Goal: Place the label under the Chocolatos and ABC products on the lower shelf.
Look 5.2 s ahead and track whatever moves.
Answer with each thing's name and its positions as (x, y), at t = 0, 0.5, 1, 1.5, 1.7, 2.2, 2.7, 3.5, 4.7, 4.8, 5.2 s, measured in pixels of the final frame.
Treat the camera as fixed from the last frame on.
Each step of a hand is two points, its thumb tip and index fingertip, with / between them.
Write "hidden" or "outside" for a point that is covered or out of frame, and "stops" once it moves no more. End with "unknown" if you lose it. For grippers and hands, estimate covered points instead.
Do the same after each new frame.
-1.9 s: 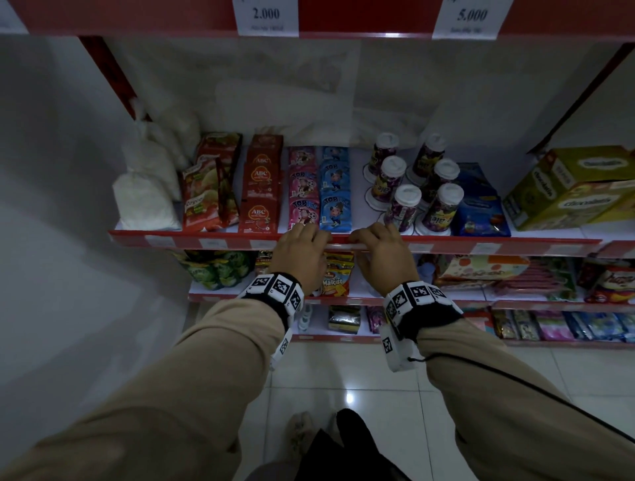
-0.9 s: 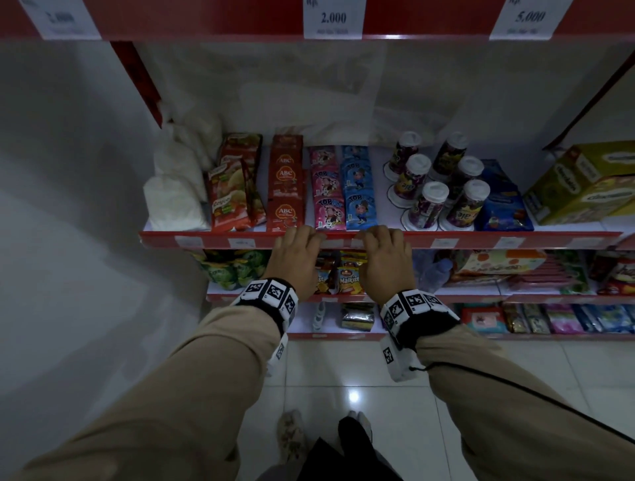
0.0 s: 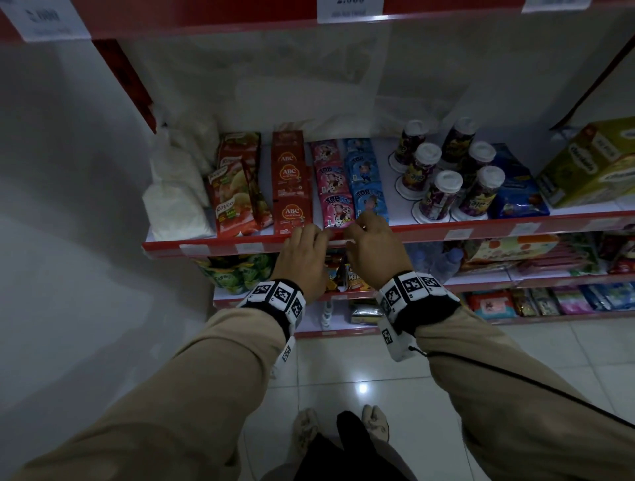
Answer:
small white price label: (338, 243) (339, 218) (338, 235) (346, 229) (343, 235) (347, 241) (345, 241) (333, 243) stops
left hand: (318, 269)/(325, 237) (330, 233)/(323, 231) (327, 243)/(320, 241) (325, 243)/(324, 221) (328, 243)/(329, 224) (330, 244)/(329, 233) (326, 245)/(328, 233) (305, 258)/(320, 233) (282, 267)/(289, 237) (283, 265)/(290, 240) (283, 255)/(288, 235)
right hand: (352, 241)/(351, 233) (346, 232)/(350, 219) (342, 231)/(334, 217) (361, 225)/(358, 220) (358, 231)/(353, 227) (361, 243)/(359, 237) (369, 246)/(363, 239) (358, 254)/(347, 240) (317, 261)/(315, 246) (316, 260)/(314, 244) (314, 243)/(315, 237)

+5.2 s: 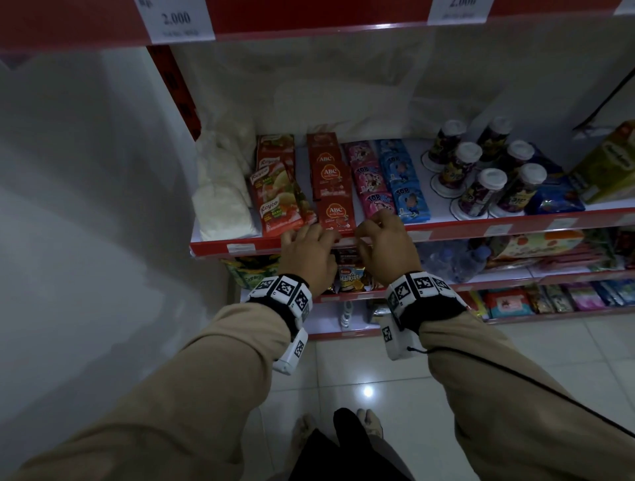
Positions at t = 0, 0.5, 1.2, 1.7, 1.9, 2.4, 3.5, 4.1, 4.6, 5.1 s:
small white price label: (296, 246) (296, 246) (296, 246) (296, 246) (296, 246) (296, 246) (296, 246) (296, 246) (296, 246) (292, 229)
left hand: (333, 252)/(336, 233) (336, 238)/(330, 237) (329, 246)/(327, 233) (333, 251)/(330, 222) (331, 250)/(330, 232) (330, 251)/(330, 234) (284, 259)/(291, 238) (274, 274)/(282, 249) (278, 265)/(281, 247) (285, 239)/(279, 238)
right hand: (362, 240)/(361, 234) (353, 249)/(352, 239) (365, 228)/(357, 224) (366, 230)/(356, 225) (362, 236)/(355, 231) (365, 245)/(359, 239) (335, 262)/(331, 242) (315, 260)/(305, 242) (306, 245)/(305, 239) (300, 243)/(302, 234)

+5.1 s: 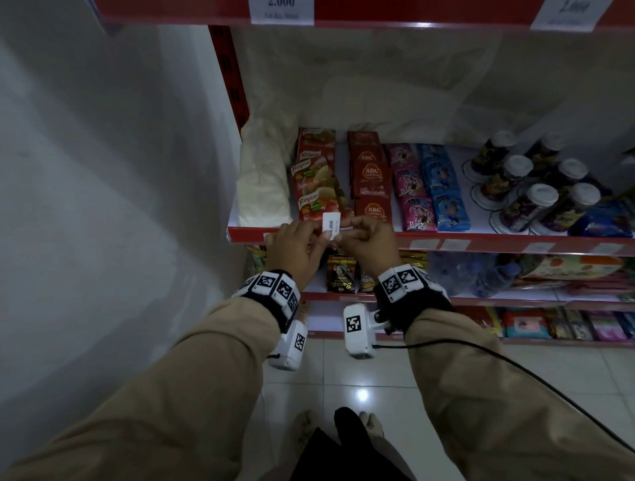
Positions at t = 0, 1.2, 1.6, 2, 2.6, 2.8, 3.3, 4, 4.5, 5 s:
small white price label: (331, 224) (326, 236) (325, 245) stops
small white price label: (273, 238) (273, 238) (273, 238) (273, 238) (273, 238) (273, 238) (273, 238) (273, 238) (273, 238) (265, 220)
left hand: (325, 233)/(317, 231) (314, 246)/(311, 233) (314, 246)/(311, 237) (313, 247)/(311, 237) (305, 252)/(306, 234) (304, 258)/(311, 236) (306, 258)/(308, 236) (253, 260)/(263, 232) (256, 261)/(262, 235) (256, 228)/(252, 235)
right hand: (339, 239)/(341, 230) (340, 234)/(334, 231) (343, 244)/(338, 238) (346, 242)/(339, 237) (344, 245)/(335, 234) (342, 243)/(334, 237) (344, 251)/(334, 233) (299, 258)/(290, 241) (288, 249)/(286, 239) (265, 236)/(268, 226)

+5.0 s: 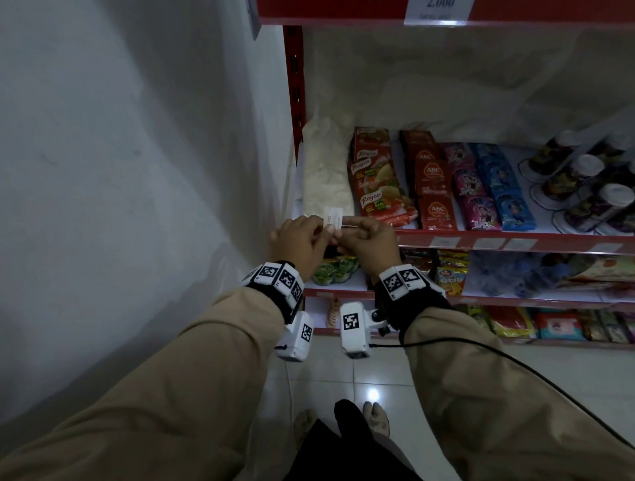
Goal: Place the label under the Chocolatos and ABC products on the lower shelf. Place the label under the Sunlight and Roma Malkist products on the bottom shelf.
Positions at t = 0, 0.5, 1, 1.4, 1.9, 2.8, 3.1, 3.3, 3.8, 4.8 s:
small white price label: (333, 218) (335, 230) (339, 218) (330, 236) (330, 239) (330, 236) (330, 236) (330, 236) (330, 236) hidden
left hand: (328, 226)/(321, 233) (327, 231)/(322, 233) (322, 238)/(315, 230) (316, 238)/(317, 228) (317, 235)/(316, 233) (308, 248)/(312, 232) (320, 274)/(317, 248) (329, 297)/(324, 275) (328, 310)/(318, 292) (319, 310)/(305, 294)
right hand: (337, 234)/(340, 225) (345, 224)/(345, 218) (355, 213)/(349, 210) (345, 236)/(340, 232) (348, 240)/(346, 236) (367, 255)/(361, 235) (388, 287)/(379, 267) (390, 309)/(381, 290) (357, 316)/(353, 304) (337, 302)/(337, 290)

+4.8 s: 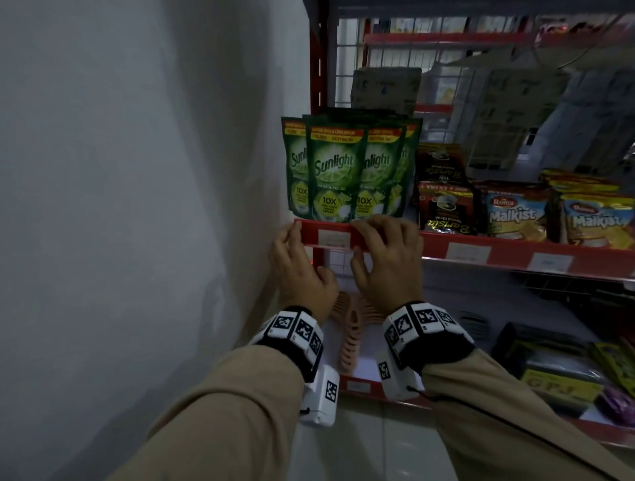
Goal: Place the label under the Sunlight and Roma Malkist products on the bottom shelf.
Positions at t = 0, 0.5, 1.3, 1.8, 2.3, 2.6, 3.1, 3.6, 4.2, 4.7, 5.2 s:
small white price label: (334, 239) (334, 239) (334, 239) (368, 218) (364, 223) (361, 210) (341, 232) (343, 241) stops
left hand: (321, 271)/(297, 226) (311, 272)/(301, 230) (316, 245)/(325, 224) (351, 219)/(344, 219) (347, 226)/(341, 223) (336, 223)/(332, 221) (327, 236)/(326, 228) (324, 235)/(323, 230) (325, 236)/(327, 225) (417, 263)/(421, 236) (449, 265)/(445, 249)
right hand: (358, 252)/(360, 224) (351, 250)/(350, 226) (353, 232)/(346, 222) (365, 230)/(369, 219) (358, 227)/(359, 218) (372, 207)/(366, 204) (344, 231)/(341, 226) (357, 234)/(352, 229) (360, 240)/(361, 230) (451, 255)/(457, 241) (475, 263)/(472, 244)

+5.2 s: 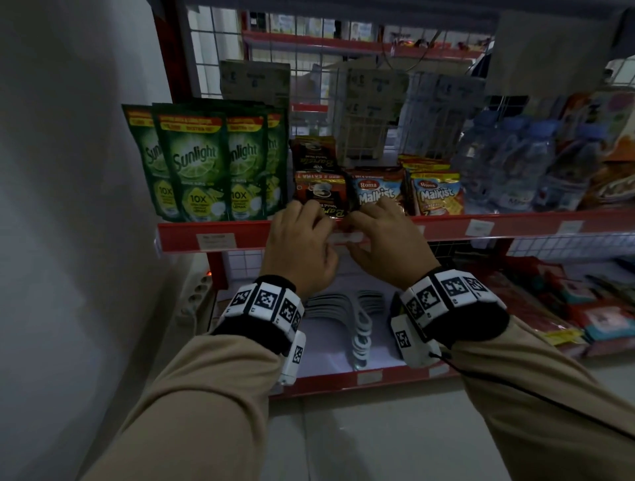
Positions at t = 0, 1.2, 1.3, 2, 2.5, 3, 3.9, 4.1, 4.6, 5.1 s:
small white price label: (345, 237) (349, 200) (347, 202) (337, 212) (340, 228) (342, 237) (327, 237) stops
small white price label: (409, 234) (409, 234) (409, 234) (409, 234) (409, 234) (409, 234) (409, 234) (409, 234) (409, 234) (419, 205)
left hand: (329, 249)/(324, 233) (342, 218)/(330, 221) (341, 219)/(329, 222) (334, 222)/(325, 202) (327, 228)/(319, 223) (330, 229)/(318, 227) (375, 244)/(378, 218) (386, 245)/(389, 218) (394, 238)/(389, 225) (404, 223)/(393, 204)
right hand: (351, 243)/(347, 226) (348, 211)/(351, 194) (345, 215)/(349, 197) (352, 210)/(349, 208) (354, 226)/(351, 221) (354, 230)/(349, 223) (409, 235)/(411, 221) (411, 234)/(411, 221) (408, 237)/(405, 226) (422, 211)/(423, 201)

